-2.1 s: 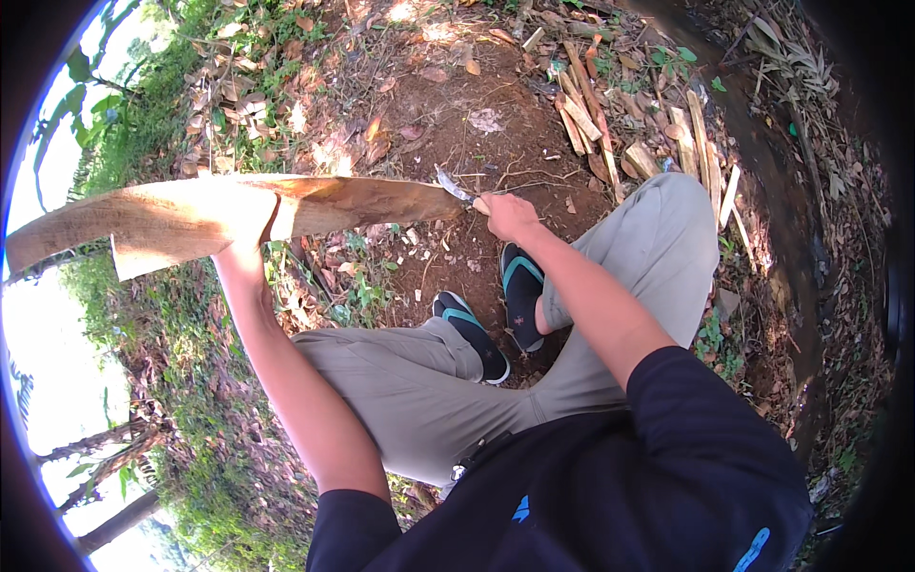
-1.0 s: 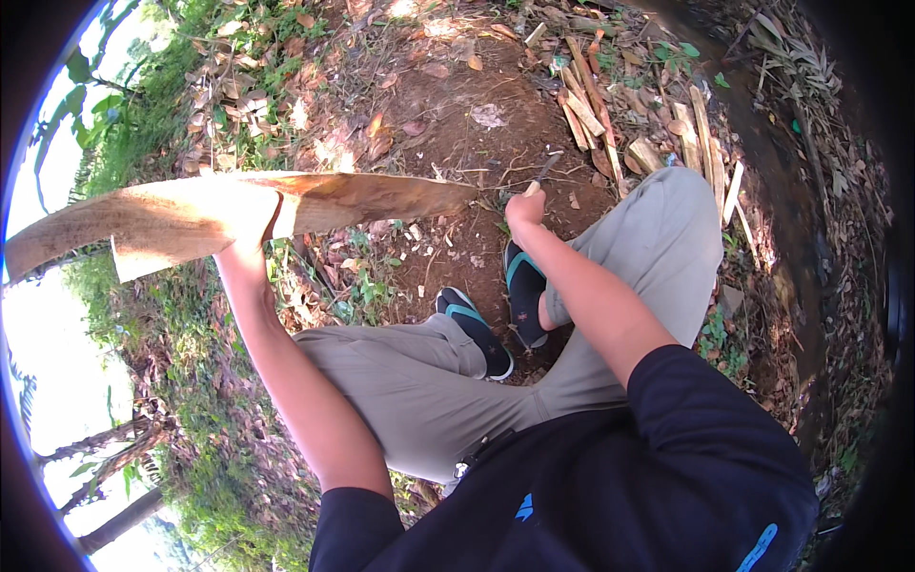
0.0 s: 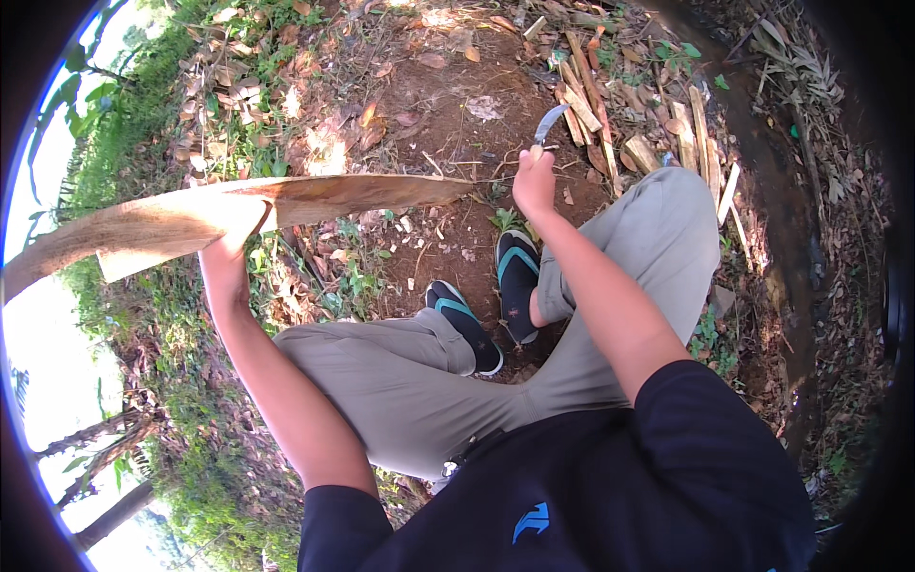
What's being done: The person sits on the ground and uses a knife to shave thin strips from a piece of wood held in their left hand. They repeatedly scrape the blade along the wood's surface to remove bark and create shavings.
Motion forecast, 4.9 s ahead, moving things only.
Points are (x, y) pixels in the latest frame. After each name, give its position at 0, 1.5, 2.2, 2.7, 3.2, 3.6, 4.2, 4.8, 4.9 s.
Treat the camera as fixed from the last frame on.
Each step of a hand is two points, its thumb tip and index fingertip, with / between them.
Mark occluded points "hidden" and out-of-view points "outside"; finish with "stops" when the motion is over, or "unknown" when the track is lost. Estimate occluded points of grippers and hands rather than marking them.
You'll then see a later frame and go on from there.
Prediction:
curved knife with wooden handle: (540, 139) (512, 161) (522, 160) (468, 194) (461, 196) (515, 163) (497, 174) (466, 189) (478, 169)
right hand: (523, 150)/(535, 158) (497, 181)/(499, 187) (498, 179)/(499, 185) (480, 195)/(465, 205) (474, 202)/(469, 215) (513, 174)/(508, 181) (499, 183)/(488, 193) (470, 192)/(461, 204) (477, 189)/(482, 193)

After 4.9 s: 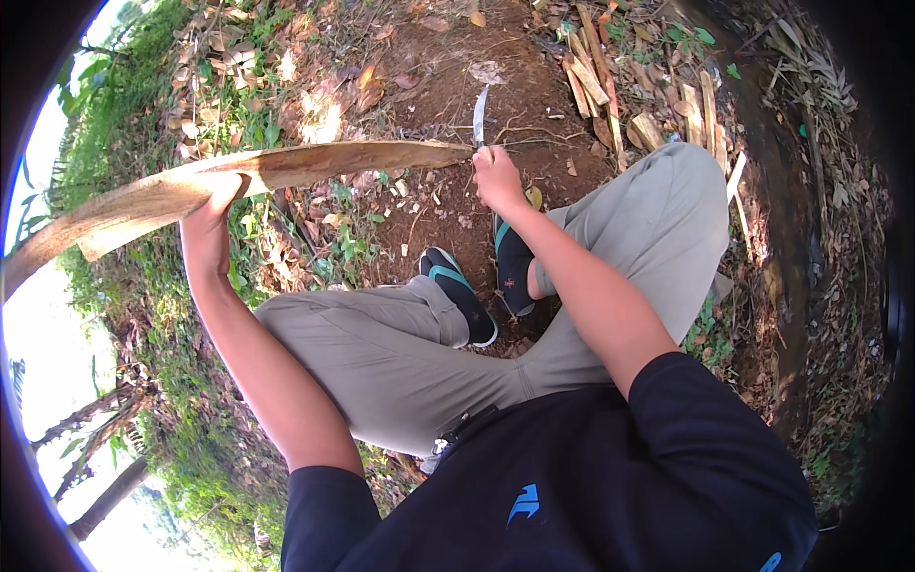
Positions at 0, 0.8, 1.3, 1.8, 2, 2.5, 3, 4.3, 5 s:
long carved wooden plank: (233, 173) (224, 159) (225, 156) (223, 152) (225, 148) (222, 142) (218, 149) (228, 159) (225, 173)
curved knife with wooden handle: (479, 133) (450, 136) (464, 159) (461, 152) (475, 134) (485, 175) (473, 139) (454, 140) (469, 113)
left hand: (231, 179)/(224, 167) (248, 153)/(232, 151) (253, 149)/(235, 141) (255, 148)/(236, 135) (256, 147)/(237, 134) (263, 137)/(241, 131) (251, 144)/(230, 138) (233, 165)/(222, 156) (261, 175)/(237, 188)
right hand: (477, 154)/(482, 158) (464, 163)/(471, 156) (474, 173)/(484, 171) (476, 156)/(469, 178) (479, 145)/(486, 157) (496, 201)/(502, 206) (493, 157)/(503, 165) (476, 150)/(475, 168) (489, 125)/(486, 154)

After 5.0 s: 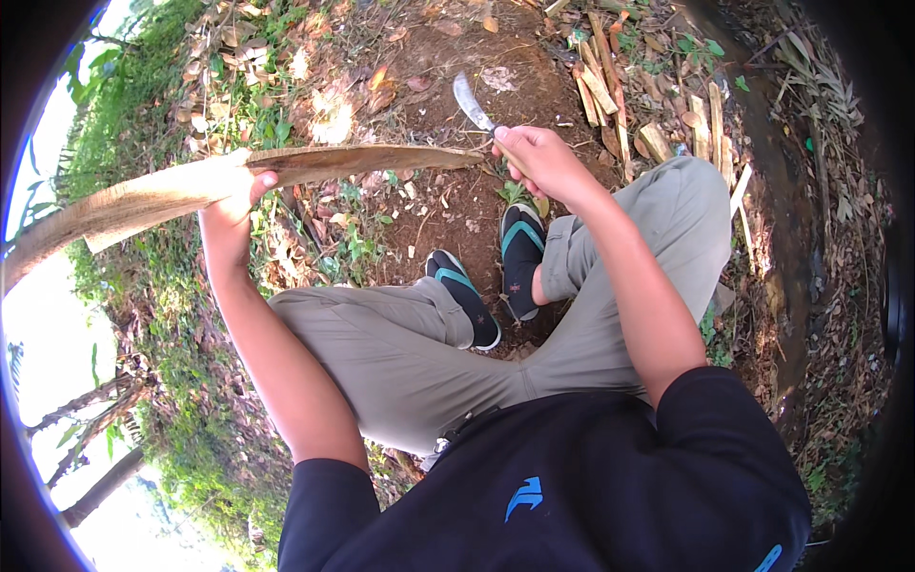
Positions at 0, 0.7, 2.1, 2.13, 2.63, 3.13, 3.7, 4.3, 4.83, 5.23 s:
long carved wooden plank: (240, 169) (237, 186) (247, 190) (248, 188) (249, 187) (256, 187) (258, 175) stops
curved knife with wooden handle: (482, 120) (460, 166) (430, 166) (433, 168) (454, 164) (476, 171) (478, 167) (477, 167) (444, 167) (486, 176)
left hand: (276, 173)/(251, 184) (276, 188)/(262, 178) (270, 198)/(253, 177) (272, 198)/(255, 175) (277, 195)/(258, 172) (282, 194)/(265, 170) (275, 181)/(260, 157) (277, 182)/(257, 155) (277, 188)/(260, 163) (277, 191)/(265, 167)
right hand: (502, 133)/(498, 161) (472, 175)/(484, 177) (460, 172)/(469, 184) (468, 173)/(478, 184) (473, 174)/(483, 182) (479, 177)/(491, 185) (492, 176)/(494, 194) (487, 179)/(493, 193) (464, 188)/(477, 185) (494, 198)/(499, 198)

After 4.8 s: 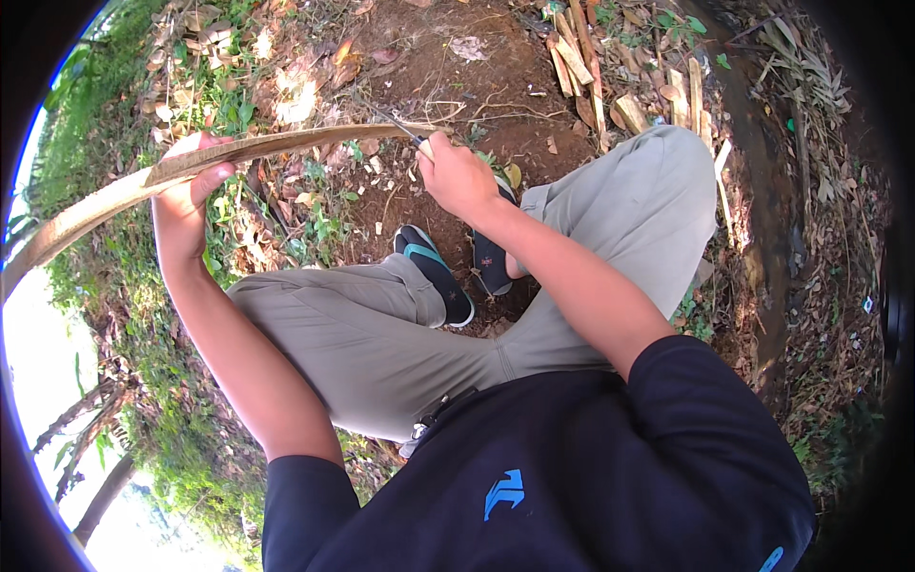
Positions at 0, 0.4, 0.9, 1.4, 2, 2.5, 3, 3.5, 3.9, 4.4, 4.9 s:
long carved wooden plank: (210, 157) (216, 153) (216, 150) (208, 142) (206, 162) (209, 188) (208, 183) (200, 167) (201, 153) (205, 130) (208, 120)
curved knife with wooden handle: (412, 136) (456, 145) (426, 138) (462, 119) (474, 119) (456, 138) (457, 141) (469, 129) (436, 133) (456, 126) (425, 124)
left hand: (230, 166)/(213, 140) (230, 168)/(218, 144) (213, 158)/(205, 137) (209, 138)/(197, 139) (224, 168)/(216, 151) (237, 202)/(228, 168) (233, 193)/(228, 158) (229, 171)/(219, 145) (228, 153)/(213, 136) (216, 123)/(199, 122) (208, 119)/(182, 113)
right hand: (433, 157)/(446, 154) (464, 168)/(470, 168) (435, 162)/(449, 156) (464, 135)/(471, 143) (486, 153)/(483, 144) (494, 151)/(487, 145) (483, 169)/(477, 155) (475, 160)/(478, 149) (431, 155)/(439, 149) (459, 139)/(468, 139) (429, 140)/(437, 146)

